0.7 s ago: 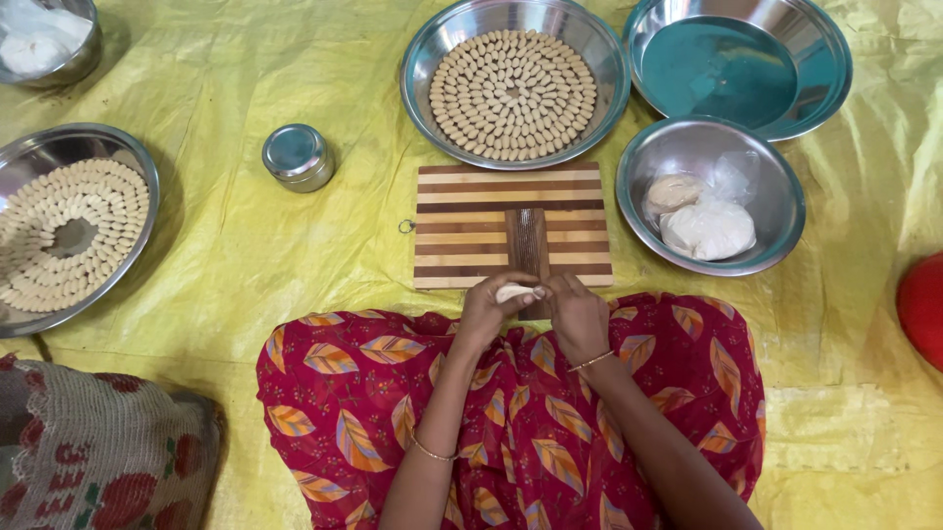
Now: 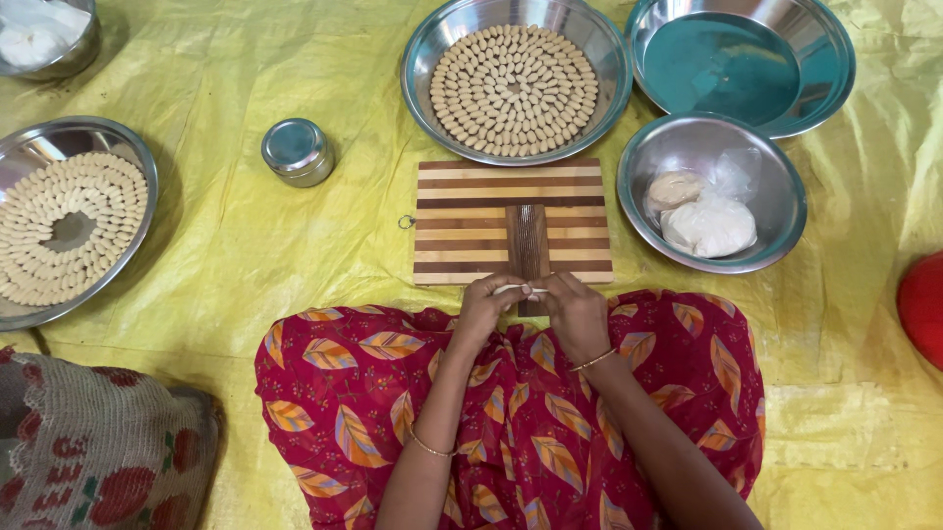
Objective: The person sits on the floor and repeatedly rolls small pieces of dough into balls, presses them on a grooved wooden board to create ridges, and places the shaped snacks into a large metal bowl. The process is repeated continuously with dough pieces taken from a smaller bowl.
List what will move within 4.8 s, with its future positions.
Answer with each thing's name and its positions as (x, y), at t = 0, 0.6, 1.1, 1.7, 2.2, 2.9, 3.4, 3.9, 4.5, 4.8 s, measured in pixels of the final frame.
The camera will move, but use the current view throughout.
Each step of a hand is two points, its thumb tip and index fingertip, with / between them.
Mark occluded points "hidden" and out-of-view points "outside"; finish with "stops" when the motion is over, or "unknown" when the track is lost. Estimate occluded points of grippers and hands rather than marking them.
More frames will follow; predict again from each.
larger tapered lump of dough: (508, 290) (449, 225) stops
small piece of dough: (536, 293) (552, 279) (546, 287) hidden hidden (493, 312) hidden hidden hidden (484, 320)
left hand: (523, 291)/(528, 291) (452, 234)/(427, 222) (484, 241)/(467, 239) (461, 264)/(509, 235) (430, 276)/(494, 237) (434, 277)/(499, 242) (429, 278)/(496, 238) stops
right hand: (537, 292)/(534, 285) (556, 293)/(552, 272) (541, 286)/(546, 282) (496, 332)/(490, 301) (495, 354)/(476, 315) (499, 344)/(482, 315) (486, 366)/(463, 325) (491, 345)/(479, 321) (494, 360)/(475, 324) (492, 365)/(475, 321)

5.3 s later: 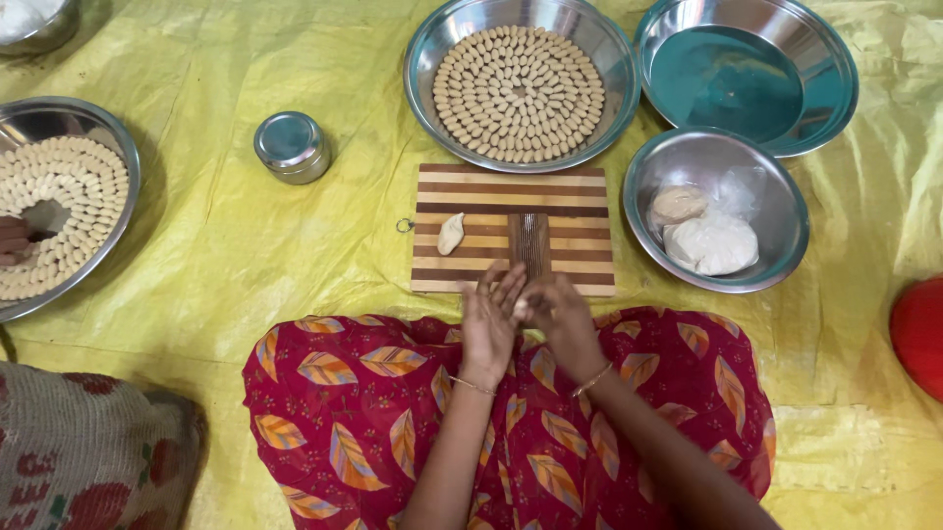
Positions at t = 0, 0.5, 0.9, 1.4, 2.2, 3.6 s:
small piece of dough: (522, 305) (540, 267) (534, 260) (533, 249) (531, 231) hidden
left hand: (469, 281)/(504, 264) (538, 312)/(521, 309) (535, 305)/(533, 310) (536, 304)/(532, 309) (539, 315)/(537, 319) (454, 262)/(465, 262)
right hand: (523, 306)/(523, 299) (536, 272)/(540, 263) (529, 270)/(536, 257) (533, 251)/(549, 237) (535, 231)/(541, 227) (542, 123)/(545, 117)

